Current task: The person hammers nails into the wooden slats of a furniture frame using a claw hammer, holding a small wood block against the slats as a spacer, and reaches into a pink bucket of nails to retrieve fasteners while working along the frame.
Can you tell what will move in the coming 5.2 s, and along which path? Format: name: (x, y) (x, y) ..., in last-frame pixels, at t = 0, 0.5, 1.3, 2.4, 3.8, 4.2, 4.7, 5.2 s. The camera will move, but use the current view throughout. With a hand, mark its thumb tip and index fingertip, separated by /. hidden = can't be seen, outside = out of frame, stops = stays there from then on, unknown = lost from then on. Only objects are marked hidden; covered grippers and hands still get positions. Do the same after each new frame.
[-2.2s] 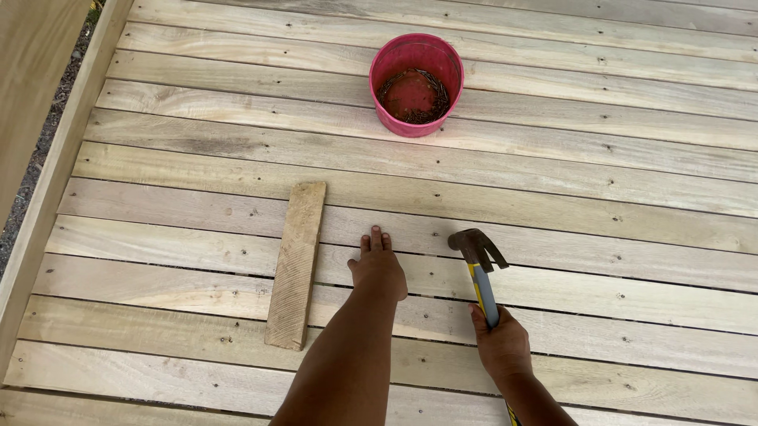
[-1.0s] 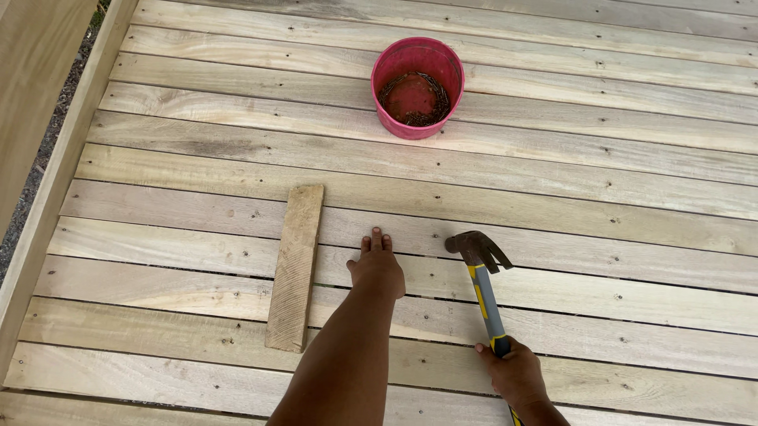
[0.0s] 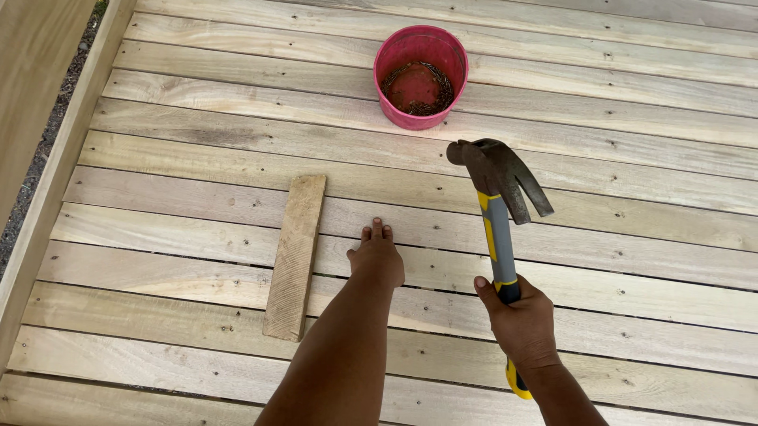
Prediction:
claw hammer with yellow and grey handle: (501, 248) (488, 264) (478, 290) (487, 284) (496, 276) (488, 275) (466, 269) (473, 267)
left hand: (383, 272)/(385, 225) (383, 272)/(385, 224) (383, 274)/(388, 225) (383, 266)/(390, 226) (385, 249)/(392, 202) unknown
right hand: (478, 289)/(492, 311) (470, 302)/(484, 322) (475, 326)/(487, 336) (474, 313)/(483, 326) (479, 304)/(484, 321) (468, 300)/(478, 325) (451, 297)/(462, 315) (461, 297)/(474, 315)

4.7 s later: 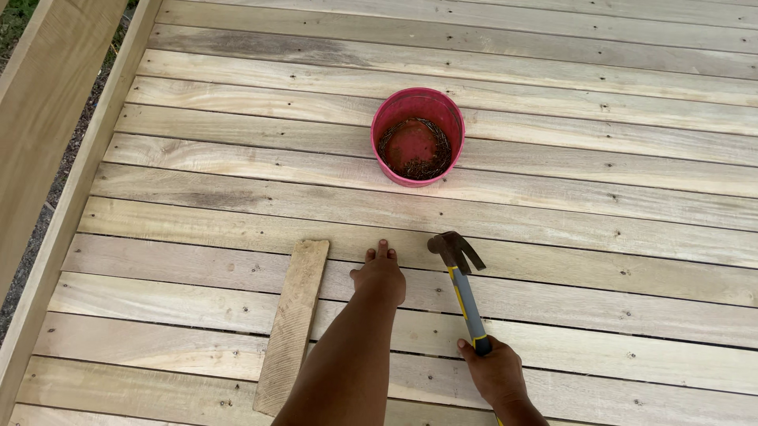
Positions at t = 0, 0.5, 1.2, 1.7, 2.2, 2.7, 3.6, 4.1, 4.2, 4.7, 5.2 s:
claw hammer with yellow and grey handle: (470, 312) (478, 311) (489, 319) (486, 327) (477, 304) (479, 317) (488, 285) (500, 326) (495, 330) (492, 330) (518, 315)
right hand: (456, 343)/(467, 362) (467, 343)/(480, 361) (472, 351)/(488, 371) (471, 353)/(485, 366) (467, 339)/(480, 353) (470, 349)/(482, 360) (475, 318)/(491, 336) (484, 354)/(499, 362) (480, 359)/(494, 370) (486, 363)/(498, 371) (535, 330)/(545, 322)

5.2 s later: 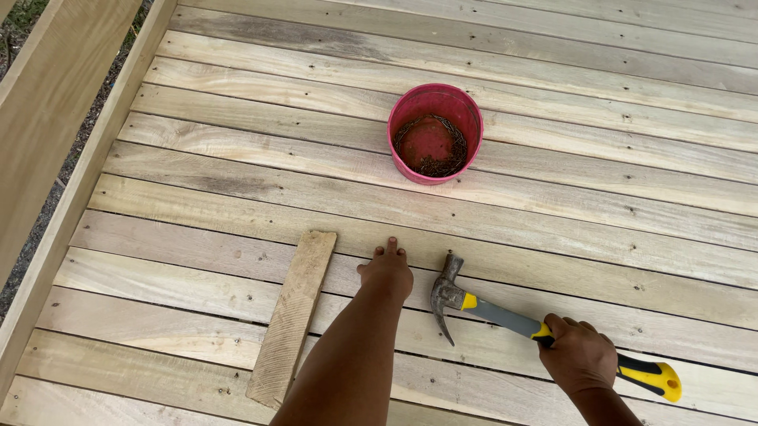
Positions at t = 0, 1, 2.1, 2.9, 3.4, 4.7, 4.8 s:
claw hammer with yellow and grey handle: (521, 324) (518, 313) (442, 344) (448, 326) (433, 322) (491, 341) (497, 343)
right hand: (538, 340)/(549, 332) (540, 330)/(546, 318) (441, 350)/(411, 360) (440, 327)/(412, 332) (429, 318)/(401, 326) (463, 355)/(467, 383) (476, 371)/(487, 392)

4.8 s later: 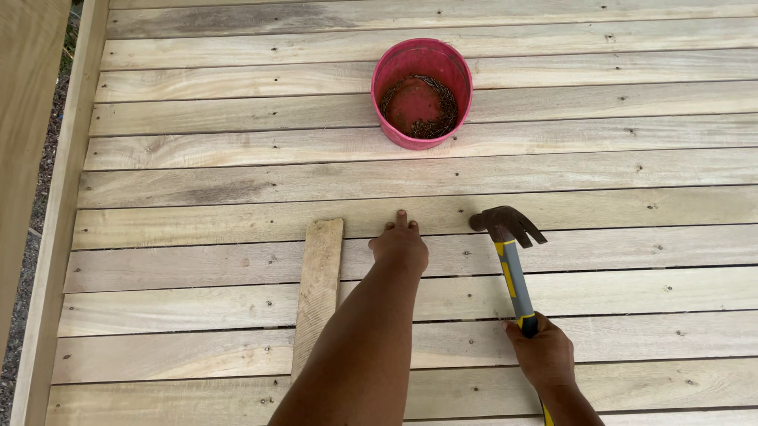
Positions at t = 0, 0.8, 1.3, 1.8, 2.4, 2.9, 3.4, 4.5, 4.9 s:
claw hammer with yellow and grey handle: (518, 292) (511, 262) (513, 228) (517, 240) (513, 258) (509, 247) (508, 241) (496, 240) (502, 218)
left hand: (410, 250)/(412, 219) (406, 252)/(405, 219) (405, 253)/(405, 221) (407, 254)/(406, 222) (406, 257)/(405, 225) (406, 251)/(402, 239) (410, 240)/(412, 199) (414, 240)/(413, 201) unknown
right hand: (503, 323)/(517, 340) (512, 292)/(523, 289) (502, 265)/(517, 273) (510, 276)/(525, 290) (505, 291)/(518, 300) (493, 279)/(507, 294) (500, 274)/(516, 292) (492, 269)/(505, 279) (494, 250)/(512, 267)

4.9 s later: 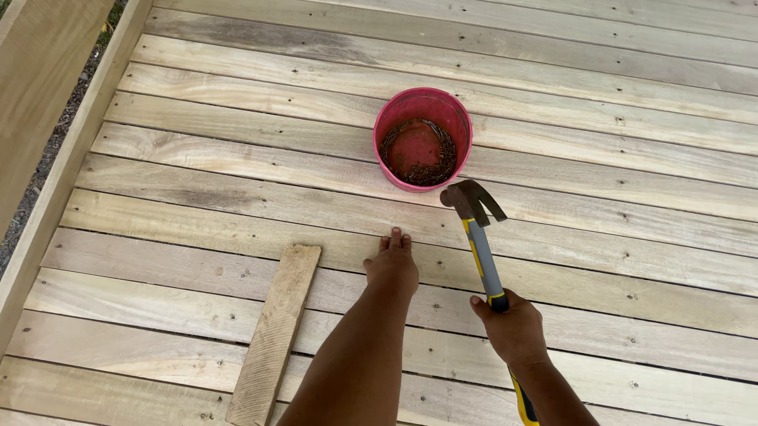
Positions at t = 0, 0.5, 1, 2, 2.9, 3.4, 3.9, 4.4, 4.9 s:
claw hammer with yellow and grey handle: (488, 271) (492, 271) (498, 278) (461, 262) (483, 280) (480, 296) (505, 235) (488, 237) (490, 238)
right hand: (474, 301)/(490, 322) (478, 305)/(495, 325) (475, 307)/(487, 324) (439, 283)/(454, 293) (469, 312)/(487, 319) (477, 323)/(493, 328) (481, 259)/(493, 276) (471, 258)/(490, 277) (475, 256)/(494, 276)

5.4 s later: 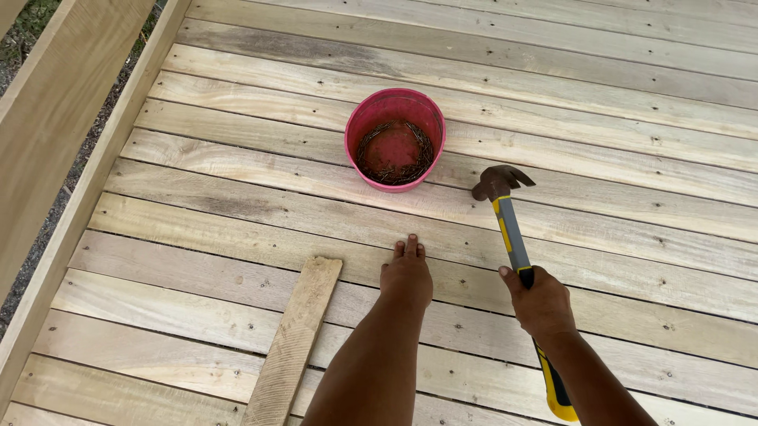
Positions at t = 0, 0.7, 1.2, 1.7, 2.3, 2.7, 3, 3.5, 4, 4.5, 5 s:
claw hammer with yellow and grey handle: (516, 251) (506, 271) (520, 229) (506, 234) (532, 179) (502, 227) (487, 284) (467, 316) (468, 324) (464, 318) (458, 369)
pink bucket of nails: (394, 140) (394, 140) (394, 140) (394, 140) (394, 140) (394, 140) (394, 140) (394, 140) (399, 139) (401, 199) (402, 246)
left hand: (413, 281)/(417, 244) (408, 266)/(414, 226) (406, 275)/(414, 235) (404, 281)/(415, 237) (413, 278)/(419, 239) (412, 269)/(419, 232) (410, 270)/(420, 224) (411, 289)/(424, 244) (408, 230)/(410, 215) (403, 274)/(418, 269) (409, 319)/(427, 315)
right hand: (498, 269)/(518, 296) (491, 293)/(508, 314) (495, 248)/(509, 269) (491, 253)/(509, 275) (510, 194)/(526, 217) (481, 238)/(494, 264) (468, 289)/(484, 309) (443, 326)/(452, 351) (449, 343)/(458, 356) (443, 331)/(451, 345) (425, 381)/(431, 398)

